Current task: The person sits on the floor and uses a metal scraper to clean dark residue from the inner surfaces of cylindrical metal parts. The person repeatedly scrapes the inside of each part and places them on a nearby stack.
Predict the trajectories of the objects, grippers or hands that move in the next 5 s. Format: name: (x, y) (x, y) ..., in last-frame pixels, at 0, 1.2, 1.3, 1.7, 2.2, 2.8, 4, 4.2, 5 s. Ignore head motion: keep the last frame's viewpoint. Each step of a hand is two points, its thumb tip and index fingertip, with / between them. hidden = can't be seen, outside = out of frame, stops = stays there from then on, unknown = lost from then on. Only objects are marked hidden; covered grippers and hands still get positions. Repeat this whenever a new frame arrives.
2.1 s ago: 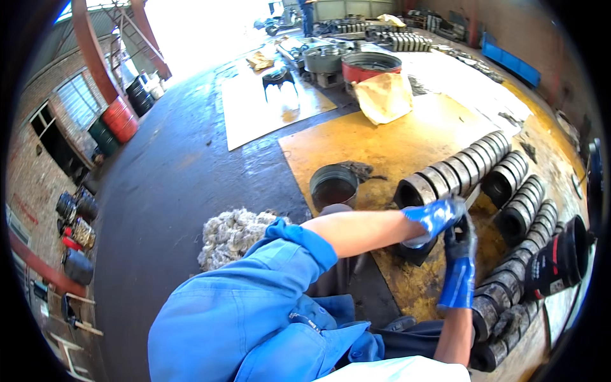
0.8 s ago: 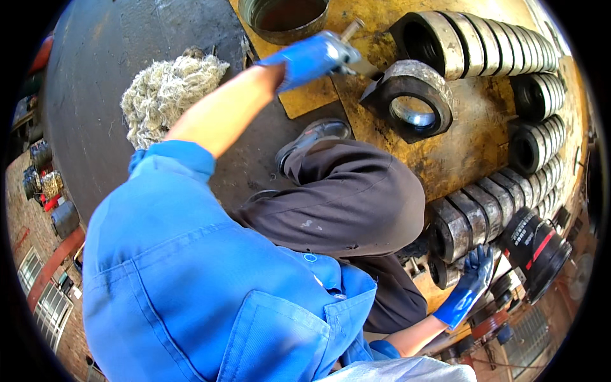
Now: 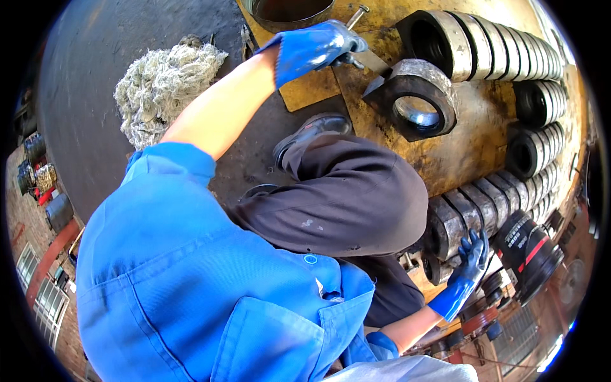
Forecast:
flat metal scraper held together with a bolt: (368, 57) (381, 78) (373, 75) (354, 76) (366, 71) (381, 87) (464, 129) (463, 142) (455, 192)
left hand: (368, 43)/(357, 58) (370, 62)/(369, 73) (363, 61)/(362, 70) (349, 75)/(344, 74) (352, 67)/(350, 71) (367, 92)/(365, 85) (451, 138)/(457, 127) (506, 194)/(502, 172) (457, 225)/(443, 207)
right hand: (482, 241)/(483, 232) (480, 248)/(481, 237) (480, 255)/(481, 244) (474, 263)/(477, 251) (473, 263)/(475, 252) (470, 265)/(474, 251) (447, 267)/(463, 257) (445, 253)/(468, 243) (438, 183)/(449, 171)

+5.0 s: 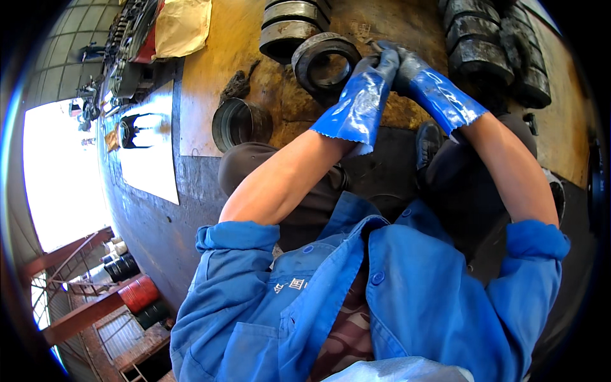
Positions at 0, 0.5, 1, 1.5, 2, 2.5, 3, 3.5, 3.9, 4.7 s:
flat metal scraper held together with a bolt: (378, 49) (385, 54) (368, 54) (368, 27) (359, 48) (371, 75) (371, 72) (365, 69) (381, 54) (307, 49)
left hand: (392, 52)/(391, 64) (226, 24)/(243, 17) (198, 25)/(221, 22) (219, 18)/(245, 9) (221, 23)/(245, 14) (239, 23)/(261, 16) (249, 13)/(272, 7) (228, 15)/(252, 7) (190, 33)/(215, 20) (174, 72)/(192, 52)
right hand: (371, 66)/(376, 50) (393, 54)/(384, 49) (380, 51)/(371, 47) (387, 31)/(379, 27) (371, 55)/(363, 52) (372, 83)/(368, 85) (370, 90)/(369, 91) (363, 81)/(361, 81) (389, 65)/(387, 67) (317, 48)/(333, 61)

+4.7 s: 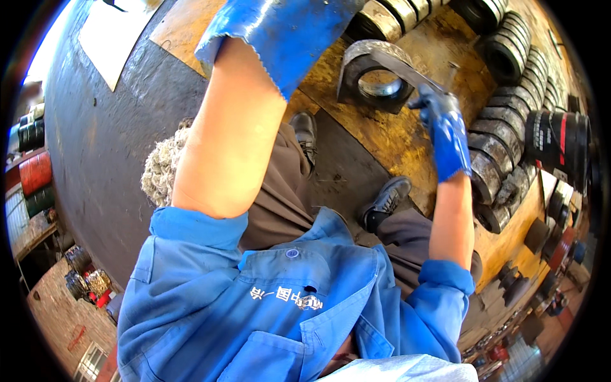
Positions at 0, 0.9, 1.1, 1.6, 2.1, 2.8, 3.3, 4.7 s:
flat metal scraper held together with a bolt: (412, 75) (381, 84) (381, 90) (379, 87) (360, 109) (431, 116) (426, 113) (433, 114)
right hand: (424, 88)/(418, 106) (397, 91)/(396, 95) (397, 95)/(394, 98) (386, 97)/(391, 91) (370, 118)/(372, 113) (439, 125)/(441, 122) (437, 122)/(440, 120) (442, 123)/(443, 123)

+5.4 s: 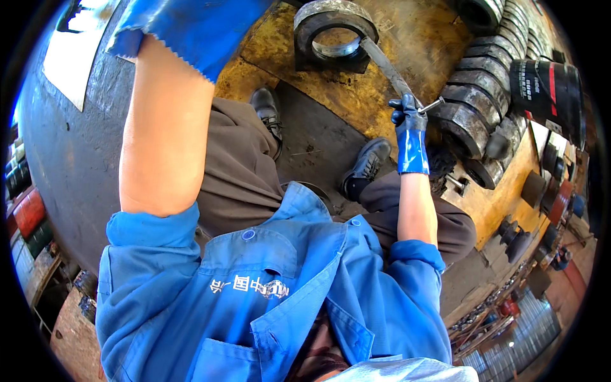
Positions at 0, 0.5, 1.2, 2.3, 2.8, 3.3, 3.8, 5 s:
flat metal scraper held together with a bolt: (391, 74) (392, 75) (381, 67) (323, 43) (318, 53) (338, 79) (383, 83) (366, 81)
right hand: (405, 94)/(401, 95) (405, 95)/(401, 96) (393, 82)/(389, 83) (339, 48)/(349, 45) (329, 51)/(337, 43) (345, 84)/(351, 83) (382, 82)/(381, 91) (381, 98)/(381, 95)

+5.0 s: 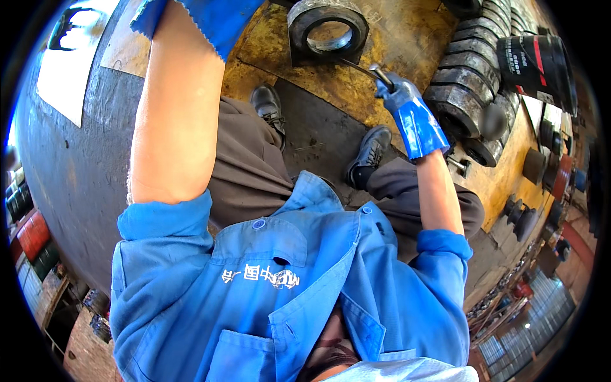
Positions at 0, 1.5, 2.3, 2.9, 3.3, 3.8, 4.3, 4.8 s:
flat metal scraper held together with a bolt: (366, 72) (344, 44) hidden hidden (339, 89) (343, 70) (352, 53) (336, 62)
left hand: outside (338, 41)/(334, 18) (334, 60)/(329, 52) (325, 87)/(321, 77) (339, 59)/(319, 22) (340, 24)/(303, 4) (322, 11)/(306, 6) (313, 18)/(293, 11)
right hand: (381, 86)/(381, 85) (361, 47)/(352, 40) (350, 51)/(348, 48) (339, 79)/(341, 81) (350, 110)/(347, 102) (359, 73)/(358, 72) (373, 53)/(365, 50) (356, 65)/(349, 65)

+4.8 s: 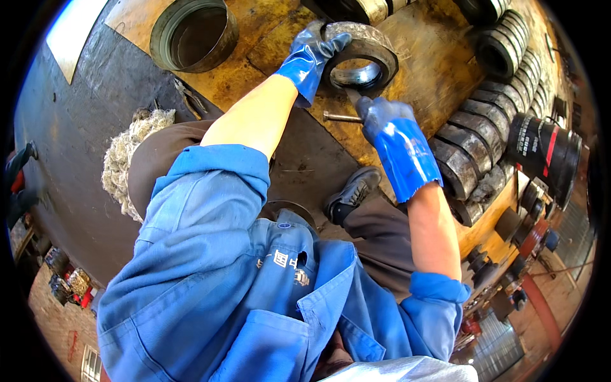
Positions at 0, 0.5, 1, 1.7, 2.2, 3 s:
flat metal scraper held together with a bolt: (355, 103) (364, 107) (359, 102) (365, 97) (373, 82) (336, 79)
left hand: (345, 40)/(326, 22) (356, 41)/(337, 26) (350, 36)/(334, 23) (351, 124)/(360, 92) (362, 96)/(368, 74) (322, 88)/(316, 84)
right hand: (376, 114)/(368, 110) (383, 125)/(379, 123) (377, 115)/(373, 113) (380, 108)/(378, 103) (484, 199)/(487, 190) (431, 219)/(424, 223)

